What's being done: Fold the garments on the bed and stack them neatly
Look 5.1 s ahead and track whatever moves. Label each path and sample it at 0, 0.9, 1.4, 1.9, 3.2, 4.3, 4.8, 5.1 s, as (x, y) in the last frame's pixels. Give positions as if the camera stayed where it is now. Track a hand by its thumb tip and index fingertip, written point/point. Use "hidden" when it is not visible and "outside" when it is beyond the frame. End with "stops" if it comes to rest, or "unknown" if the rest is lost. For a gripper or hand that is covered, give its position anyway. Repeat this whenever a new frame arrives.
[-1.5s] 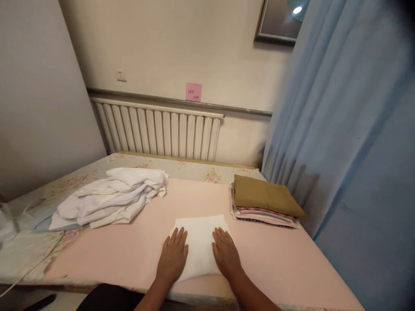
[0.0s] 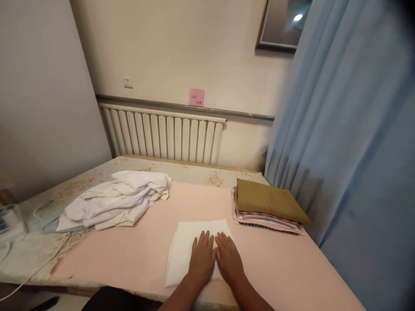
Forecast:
left hand: (212, 248)/(213, 236) (211, 256)/(211, 240) (203, 252)/(203, 236) (191, 239)/(192, 227) (186, 234)/(186, 223) (181, 221)/(184, 218) (178, 226)/(179, 224) (176, 234)/(176, 235)
right hand: (219, 248)/(214, 237) (220, 249)/(215, 238) (220, 248)/(214, 236) (220, 248)/(213, 237) (215, 232)/(214, 222) stops

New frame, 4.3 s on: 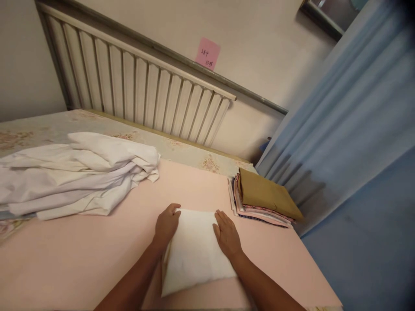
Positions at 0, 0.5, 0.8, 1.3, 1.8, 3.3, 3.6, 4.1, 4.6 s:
folded white garment: (198, 246) (198, 246) (197, 247) (196, 238) (189, 237) stops
left hand: (177, 212)/(180, 207) (174, 218)/(173, 214) (172, 229)/(169, 228) (174, 228)/(175, 205) (167, 221)/(167, 211) (156, 225)/(156, 209) (182, 225)/(186, 212) (183, 229)/(186, 215) (183, 230)/(186, 215)
right hand: (216, 225)/(214, 214) (216, 224)/(215, 214) (216, 224)/(215, 214) (215, 221)/(214, 212) (212, 223)/(211, 213) (213, 223)/(211, 214) (213, 223)/(211, 213) (212, 223)/(211, 214) (193, 253)/(192, 232)

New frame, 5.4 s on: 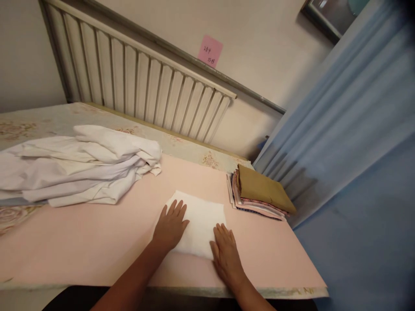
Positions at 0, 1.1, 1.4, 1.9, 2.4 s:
right hand: (213, 242)/(212, 227) (215, 240)/(213, 225) (208, 225)/(207, 212) (206, 219)/(206, 207) (206, 218)/(206, 207)

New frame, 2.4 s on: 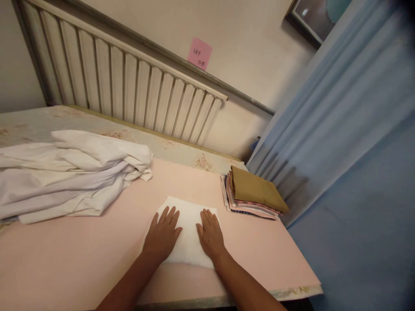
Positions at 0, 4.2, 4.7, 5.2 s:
folded white garment: (185, 232) (256, 186) (255, 186) (259, 191)
left hand: (178, 226)/(180, 213) (248, 178)/(246, 174) (251, 181)/(243, 177) unknown

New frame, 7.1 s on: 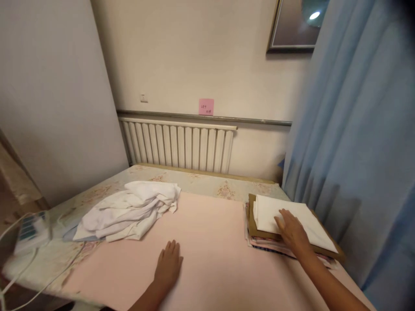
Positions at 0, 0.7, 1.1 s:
left hand: (179, 257)/(179, 244) (162, 264)/(162, 250) (140, 266)/(138, 252)

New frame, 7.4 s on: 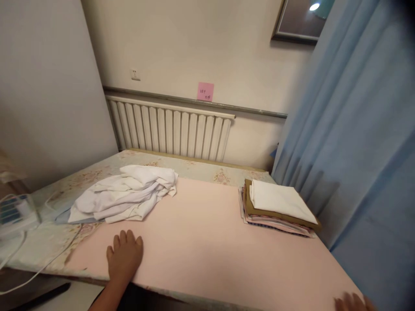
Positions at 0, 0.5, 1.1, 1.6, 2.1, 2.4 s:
crumpled white garment: (152, 175) (152, 175) (152, 175) (152, 175) (153, 173) (166, 163)
left hand: (139, 240)/(134, 234) (145, 241)/(143, 232) (171, 214)/(173, 213) (172, 212)/(173, 212) (172, 209)/(172, 211) (162, 206)/(168, 207)

